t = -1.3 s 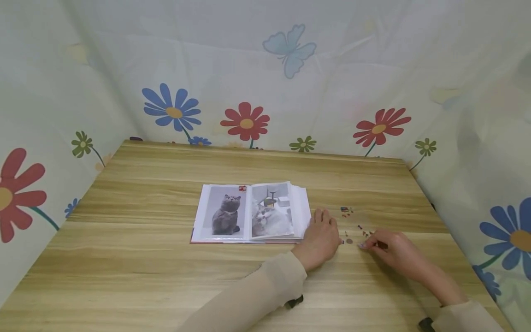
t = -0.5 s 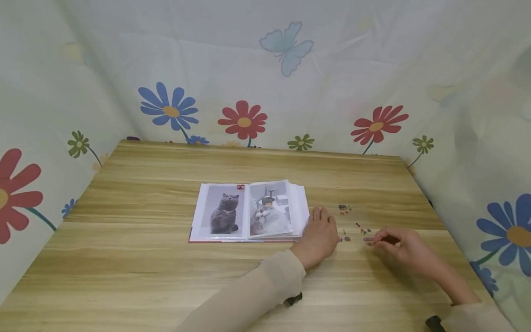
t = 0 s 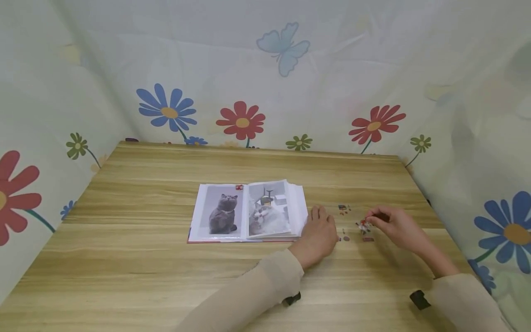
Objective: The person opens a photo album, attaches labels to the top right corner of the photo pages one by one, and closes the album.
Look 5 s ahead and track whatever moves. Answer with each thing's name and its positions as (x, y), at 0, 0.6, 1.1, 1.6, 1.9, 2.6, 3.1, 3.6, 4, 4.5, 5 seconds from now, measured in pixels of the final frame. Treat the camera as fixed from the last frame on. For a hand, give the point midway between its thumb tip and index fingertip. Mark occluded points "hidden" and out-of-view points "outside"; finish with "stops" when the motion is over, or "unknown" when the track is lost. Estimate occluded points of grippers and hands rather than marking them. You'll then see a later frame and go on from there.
red and white sticker label: (363, 225) (362, 221) (361, 216) (358, 208) (353, 206) (332, 199) (318, 196) (304, 189) (292, 184) (283, 185) (281, 186)
left hand: (327, 225) (326, 224) (330, 221) (319, 216) (306, 211) (273, 203) (269, 208) (268, 211) stops
right hand: (359, 218) (356, 215) (355, 209) (351, 202) (346, 199) (325, 192) (311, 189) (297, 184) (284, 180) (275, 180) (272, 181)

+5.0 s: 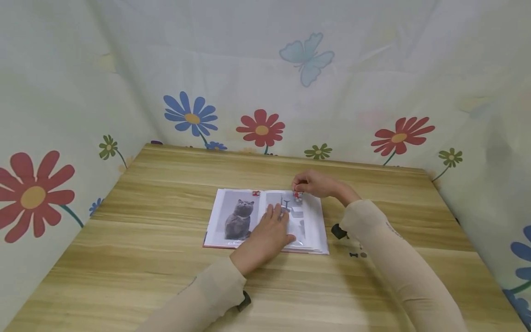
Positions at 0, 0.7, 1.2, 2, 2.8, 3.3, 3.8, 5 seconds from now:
right hand: (289, 190) (287, 193) (286, 193) (293, 183) (288, 208) (290, 203) (290, 196) (289, 194)

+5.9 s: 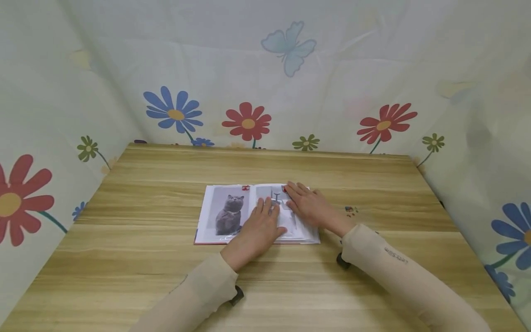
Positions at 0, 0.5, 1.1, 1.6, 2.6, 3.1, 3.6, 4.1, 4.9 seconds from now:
right hand: (280, 193) (281, 189) (280, 197) (280, 194) (281, 199) (280, 196) (280, 193) (280, 192) (292, 185)

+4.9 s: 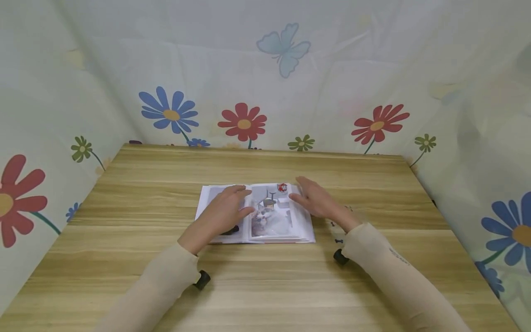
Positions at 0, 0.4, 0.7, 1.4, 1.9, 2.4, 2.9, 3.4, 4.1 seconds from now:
photo album: (251, 214) (251, 214) (251, 214) (251, 214) (251, 214) (251, 213) (251, 213) (252, 211) (269, 209)
left hand: (248, 200) (227, 188) (213, 184) (206, 187) (208, 188) (209, 189) (208, 185) (208, 178) (237, 163)
right hand: (288, 185) (289, 185) (290, 186) (287, 189) (286, 195) (286, 196) (286, 195) (285, 192) (283, 187)

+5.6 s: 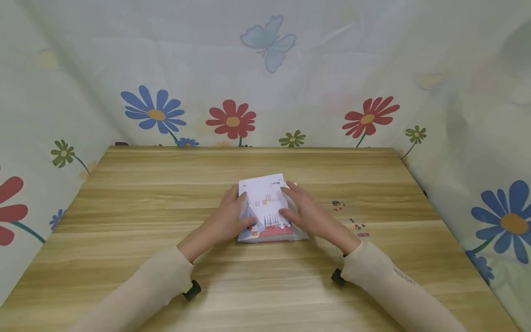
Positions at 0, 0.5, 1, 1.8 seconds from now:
left hand: (247, 204) (255, 213) stops

